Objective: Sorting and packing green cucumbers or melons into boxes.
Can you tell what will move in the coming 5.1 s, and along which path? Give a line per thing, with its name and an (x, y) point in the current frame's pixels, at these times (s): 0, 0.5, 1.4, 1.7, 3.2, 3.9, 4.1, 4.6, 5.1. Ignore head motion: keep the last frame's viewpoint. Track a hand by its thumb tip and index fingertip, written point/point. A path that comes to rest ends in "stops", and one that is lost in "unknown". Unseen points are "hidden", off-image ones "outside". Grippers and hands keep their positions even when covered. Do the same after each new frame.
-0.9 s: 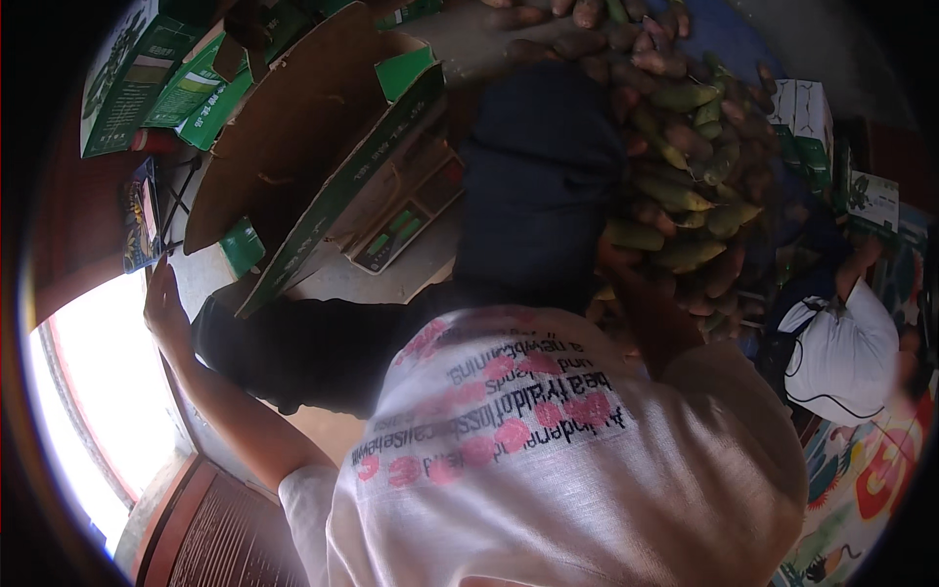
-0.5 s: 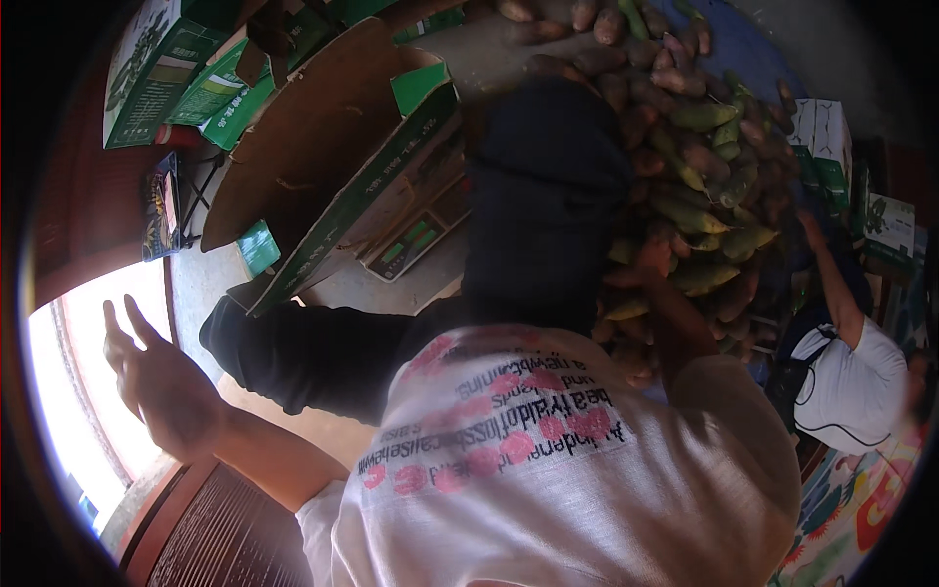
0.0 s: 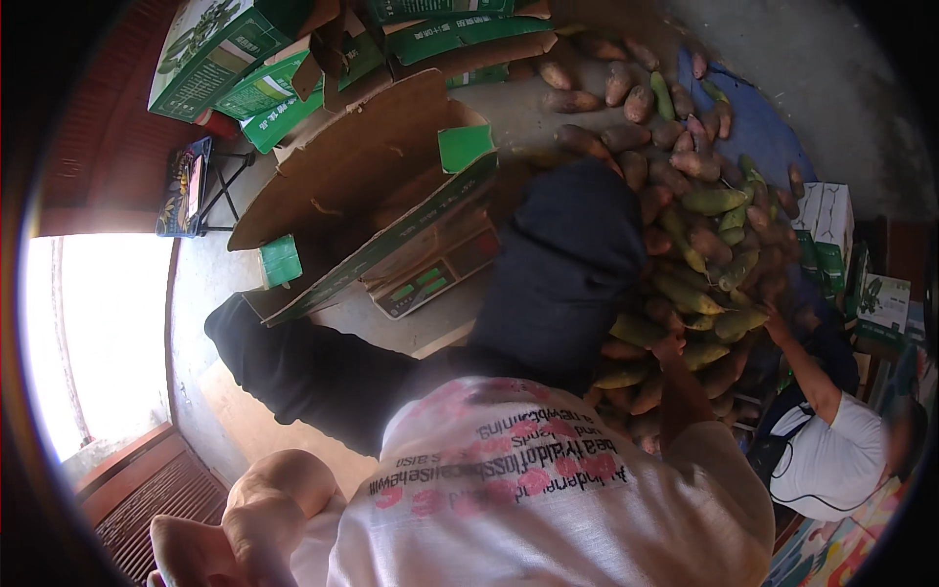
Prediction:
large oblong green vegetable: hidden hidden (725, 54) (353, 40) hidden hidden hidden hidden hidden
right hand: (645, 346)/(677, 327) (597, 368)/(618, 337) (754, 81)/(706, 48) (360, 91)/(358, 45) (581, 343)/(586, 335) (583, 301)/(610, 286) (580, 292)/(609, 278) (586, 356)/(603, 337) (569, 394)/(575, 362)

